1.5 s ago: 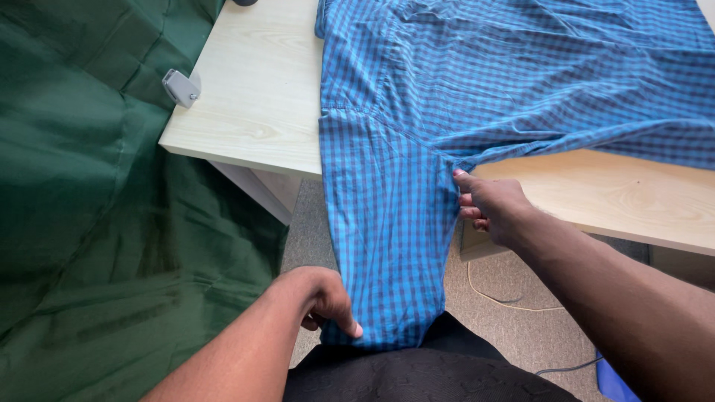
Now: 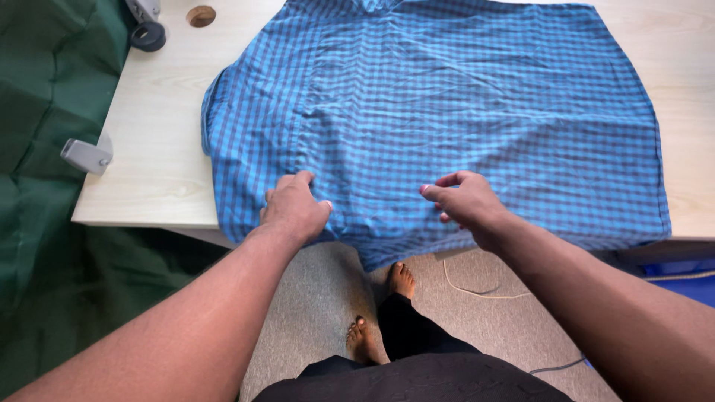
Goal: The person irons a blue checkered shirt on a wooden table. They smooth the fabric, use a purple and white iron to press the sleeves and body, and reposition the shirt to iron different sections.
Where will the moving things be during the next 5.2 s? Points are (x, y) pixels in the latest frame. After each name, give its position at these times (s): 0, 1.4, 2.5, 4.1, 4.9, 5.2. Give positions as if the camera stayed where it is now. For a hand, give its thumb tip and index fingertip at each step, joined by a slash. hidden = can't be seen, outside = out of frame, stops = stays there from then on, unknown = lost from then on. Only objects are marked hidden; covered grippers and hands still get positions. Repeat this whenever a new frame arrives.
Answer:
blue checkered shirt: (436, 123) (436, 123) (423, 112) (421, 90) (436, 90) (433, 63)
left hand: (329, 205)/(308, 173) outside outside outside unknown
right hand: (423, 191)/(438, 191) outside outside outside outside outside

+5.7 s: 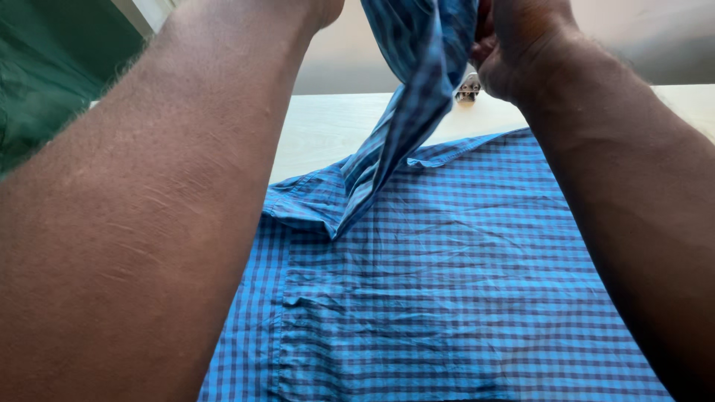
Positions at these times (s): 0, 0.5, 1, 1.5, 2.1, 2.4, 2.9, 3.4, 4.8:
blue checkered shirt: (436, 285) (456, 276) (422, 259) (427, 264) (420, 256) (425, 265) (448, 254) stops
left hand: outside outside outside (396, 218)/(375, 184) (317, 218)/(302, 194) (354, 196)/(345, 176) (433, 196)/(427, 162) (453, 205)/(447, 164) (525, 267)/(496, 231)
right hand: outside/(461, 15) outside/(578, 34) outside outside outside outside (596, 277)/(629, 253) (582, 267)/(627, 245) (672, 329)/outside

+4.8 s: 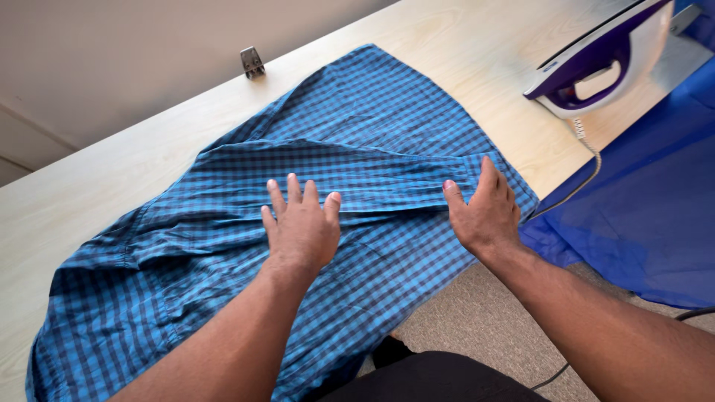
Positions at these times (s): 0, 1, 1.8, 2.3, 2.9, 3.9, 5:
purple and white iron: (600, 61) (600, 61) (624, 36) (635, 37) (475, 80) (296, 202) (295, 188)
left hand: (334, 197)/(308, 182) (485, 145)/(446, 130) (492, 118)/(448, 114) (451, 141)/(411, 138) (314, 205)/(287, 196) (258, 194)/(249, 169) (259, 186)/(247, 159)
right hand: (448, 187)/(491, 159) (600, 124)/(647, 118) (617, 80)/(637, 76) (647, 44)/(669, 40) (487, 45)/(502, 45) (284, 179)/(274, 140) (282, 162)/(273, 132)

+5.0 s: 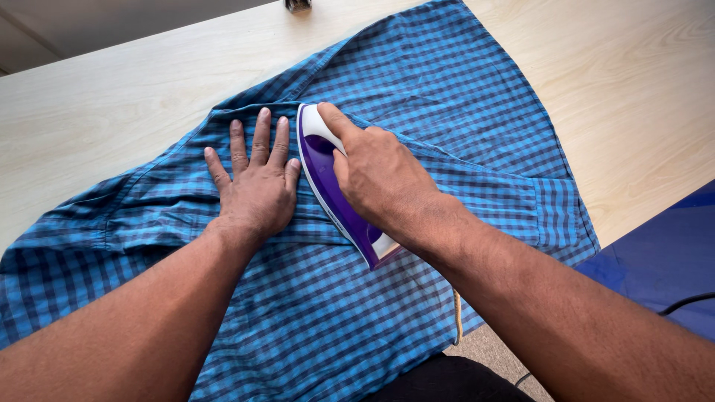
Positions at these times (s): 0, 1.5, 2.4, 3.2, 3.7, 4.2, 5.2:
purple and white iron: (346, 184) (400, 215) (420, 211) (459, 219) (465, 214) (493, 232) (514, 221)
left hand: (293, 162)/(282, 122) (293, 165)/(280, 125) (325, 178)/(315, 138) (363, 192)/(356, 151) (407, 196)/(402, 156) (410, 198)/(404, 157) (413, 199)/(405, 158)
right hand: (340, 152)/(333, 104) (400, 179)/(393, 133) (427, 181)/(422, 134) (468, 187)/(461, 141) (476, 184)/(469, 138) (498, 205)/(492, 158) (521, 192)/(516, 147)

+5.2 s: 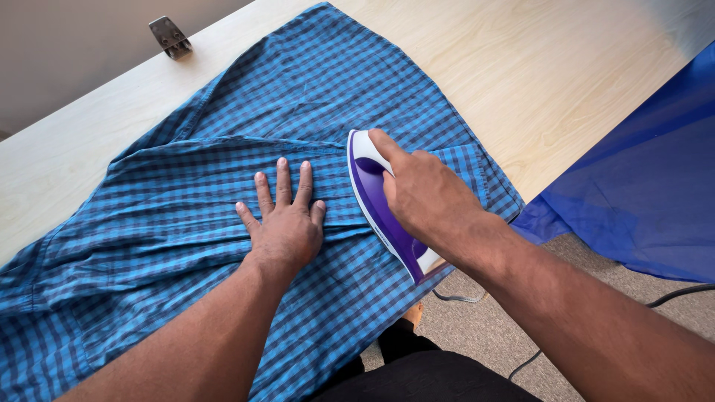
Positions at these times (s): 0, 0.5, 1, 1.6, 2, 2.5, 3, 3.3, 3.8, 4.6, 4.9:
purple and white iron: (393, 204) (415, 219) (427, 231) (437, 231) (460, 212) (471, 223) (479, 229) (479, 215) (470, 218) (451, 211) (448, 230)
right hand: (390, 175)/(381, 132) (419, 193)/(411, 151) (428, 204)/(420, 159) (444, 207)/(438, 161) (464, 183)/(468, 142) (478, 193)/(486, 152) (484, 195)/(494, 154) (489, 181)/(496, 139) (473, 185)/(482, 143) (452, 183)/(458, 138) (450, 201)/(455, 155)

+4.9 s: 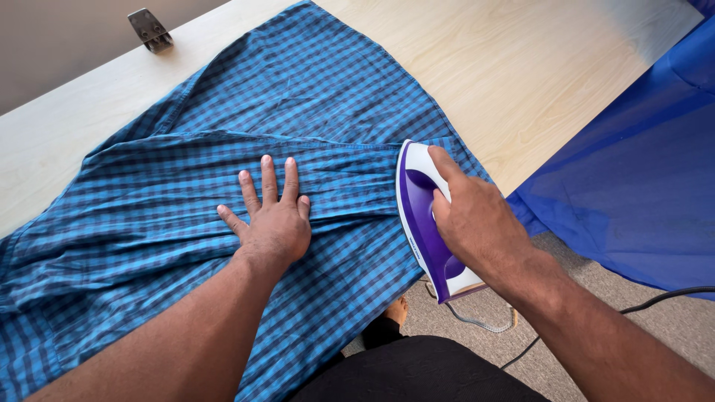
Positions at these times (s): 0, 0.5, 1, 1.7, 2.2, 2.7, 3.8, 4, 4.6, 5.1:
purple and white iron: (436, 220) (434, 201) (433, 191) (407, 196) (401, 203) (402, 215) (350, 200) (357, 209) (319, 209) (277, 199)
left hand: (302, 199)/(291, 163) (302, 199)/(291, 163) (303, 199)/(292, 163) (302, 200)/(292, 163) (304, 200)/(290, 164) (300, 200)/(287, 165) (281, 203)/(268, 167) (268, 205)/(254, 170) (239, 216)/(223, 181) (220, 222)/(200, 187)
right hand: (437, 192)/(441, 147) (431, 172)/(434, 130) (431, 161)/(438, 120) (401, 166)/(405, 126) (395, 173)/(395, 130) (392, 189)/(383, 147) (341, 175)/(320, 132) (348, 186)/(325, 141) (307, 187)/(278, 143) (260, 178)/(230, 134)

